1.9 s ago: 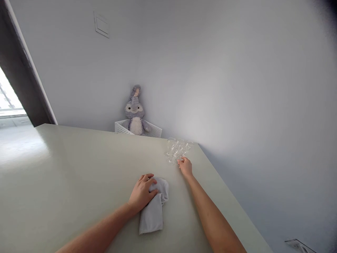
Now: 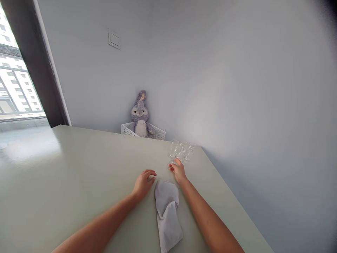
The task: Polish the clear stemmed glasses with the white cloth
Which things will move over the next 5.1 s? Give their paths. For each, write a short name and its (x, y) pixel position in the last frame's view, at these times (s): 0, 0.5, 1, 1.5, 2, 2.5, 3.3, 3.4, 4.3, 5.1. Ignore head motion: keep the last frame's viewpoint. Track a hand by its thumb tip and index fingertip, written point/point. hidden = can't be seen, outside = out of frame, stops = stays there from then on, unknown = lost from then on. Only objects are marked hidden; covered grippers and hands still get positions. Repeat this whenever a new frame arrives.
clear stemmed glass: (183, 155) (183, 155) (183, 155) (183, 155) (183, 155) (184, 155) (121, 155) (118, 156) (118, 149) (118, 149)
clear stemmed glass: (173, 155) (149, 156) (137, 155) (106, 155) (102, 153) stops
clear stemmed glass: (175, 148) (174, 149) (162, 148) (121, 148) (108, 146) stops
clear stemmed glass: (182, 149) (182, 149) (182, 149) (182, 149) (182, 149) (182, 149) (182, 149) (182, 149) (171, 150) (118, 154)
left hand: (152, 178)/(156, 177) (144, 167)/(140, 160) (137, 161)/(137, 161) (109, 161)/(109, 160) (106, 160)/(106, 159) (93, 162)/(85, 157) (89, 162)/(82, 159) (89, 162)/(82, 159) (90, 161)/(82, 157) (92, 152)/(104, 149)
right hand: (172, 163)/(173, 158) (170, 159)/(175, 153) (157, 152)/(159, 150) (119, 158)/(119, 153) (134, 161)/(134, 155) (183, 163)/(185, 161) (120, 163)/(119, 161) (120, 165)/(119, 160) (167, 153)/(169, 151) (121, 151)/(122, 154)

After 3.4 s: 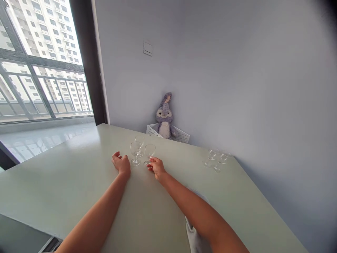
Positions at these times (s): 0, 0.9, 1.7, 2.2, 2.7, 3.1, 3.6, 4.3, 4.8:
clear stemmed glass: (209, 157) (199, 155) (147, 153) stops
clear stemmed glass: (221, 162) (221, 162) (221, 162) (221, 162) (221, 160) (183, 159) (142, 164) (140, 162) (139, 159)
left hand: (125, 157)/(119, 153) (125, 156)/(119, 152) (128, 148)/(136, 146) (123, 149)/(132, 147) (120, 151)/(129, 150) stops
right hand: (150, 163)/(149, 159) (195, 158)/(196, 156) (150, 150)/(151, 153) (179, 158)/(180, 156) (215, 162)/(218, 163) (177, 163)/(177, 163) (139, 171)/(138, 168) (139, 168)/(145, 162) (142, 168)/(144, 160)

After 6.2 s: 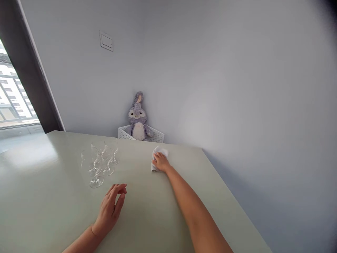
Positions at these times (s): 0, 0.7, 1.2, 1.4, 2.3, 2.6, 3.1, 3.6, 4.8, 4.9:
white cloth: (159, 157) (204, 170) (141, 207) (156, 234) outside outside outside (154, 206) (173, 186) (167, 184)
clear stemmed glass: (93, 171) (93, 171) (93, 171) (93, 171) (93, 171) (93, 171) (93, 171) (91, 172) (135, 173) (136, 174)
left hand: (123, 196)/(128, 189) (126, 194)/(129, 188) (124, 192)/(126, 185) (125, 193)/(126, 186) (134, 219)/(146, 211) (134, 245)/(144, 249) (146, 217)/(140, 220) (91, 181)/(80, 177) (139, 178)/(132, 166) (139, 179)/(133, 167)
right hand: (153, 160)/(154, 154) (194, 171)/(196, 166) (133, 222)/(134, 199) (150, 247)/(146, 219) outside/(160, 245) outside outside/(143, 231) (162, 181)/(158, 186) (178, 179)/(181, 168) (169, 180)/(170, 166)

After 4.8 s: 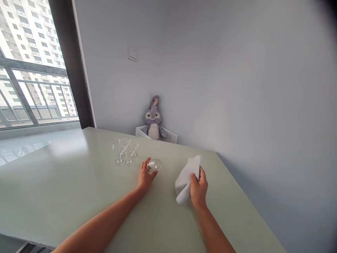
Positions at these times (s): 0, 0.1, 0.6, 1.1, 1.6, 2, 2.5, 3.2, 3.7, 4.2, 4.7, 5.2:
white cloth: (187, 180) (182, 177) (163, 192) (168, 190) (173, 204) (169, 194) (171, 190) (174, 191) (165, 173) (176, 181) (165, 191) (165, 194)
clear stemmed glass: (153, 166) (154, 166) (157, 170) (165, 173) (163, 186) (165, 175) (168, 174) (163, 183) (163, 174) (173, 179) (170, 170) (162, 172)
left hand: (156, 171)/(151, 160) (156, 171)/(151, 160) (156, 177)/(158, 163) (160, 175)/(165, 167) (162, 188)/(155, 196) (164, 181)/(163, 177) (165, 182)/(166, 175) (161, 179)/(160, 190) (159, 179)/(157, 185) (166, 186)/(170, 175) (163, 182)/(165, 166) (165, 175)/(163, 166)
right hand: (192, 174)/(196, 165) (184, 174)/(186, 162) (162, 184)/(160, 172) (171, 175)/(168, 176) (174, 191)/(174, 194) (173, 177)/(169, 176) (175, 175)/(171, 175) (178, 187)/(178, 188) (163, 186)/(160, 173) (182, 169)/(180, 175) (171, 176)/(165, 172) (163, 182)/(161, 183)

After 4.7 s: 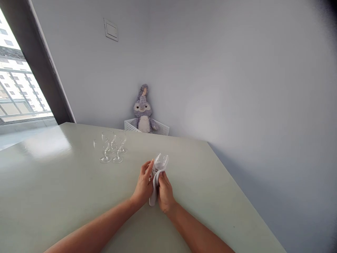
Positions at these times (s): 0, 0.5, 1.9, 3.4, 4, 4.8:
white cloth: (155, 187) (156, 190) (163, 197) (154, 203) (154, 203) (155, 195)
clear stemmed glass: (116, 150) (116, 150) (116, 150) (116, 150) (115, 150) (126, 149)
clear stemmed glass: (160, 165) (151, 168) (148, 173) hidden (189, 145) (189, 145)
left hand: (154, 177)/(155, 161) (155, 171)/(153, 160) (155, 177)/(147, 162) (149, 172)/(146, 163) (121, 157)/(110, 156) (126, 154)/(127, 151)
right hand: (161, 171)/(155, 167) (153, 178)/(152, 178) (153, 176)/(151, 176) unknown

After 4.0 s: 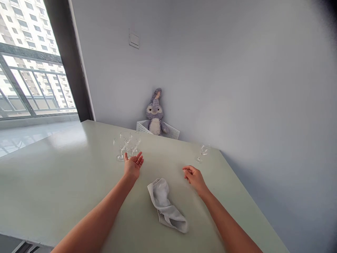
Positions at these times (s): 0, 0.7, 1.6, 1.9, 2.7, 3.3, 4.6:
white cloth: (165, 205) (169, 198) (164, 182) (165, 182) (164, 188) (164, 189) (184, 164)
clear stemmed glass: (131, 150) (142, 150) (163, 169) (165, 169) (166, 170) (166, 168) (171, 169)
left hand: (136, 157)/(126, 154) (142, 154)/(143, 151) (167, 176)/(166, 165) (166, 172)/(167, 163) (164, 171)/(167, 161) (166, 176)/(169, 165) (165, 174)/(167, 176)
right hand: (185, 170)/(183, 171) (171, 177)/(177, 186) (168, 184)/(163, 176) (174, 174)/(170, 178) (172, 179)/(168, 182) (174, 176)/(170, 183) (187, 174)/(180, 167)

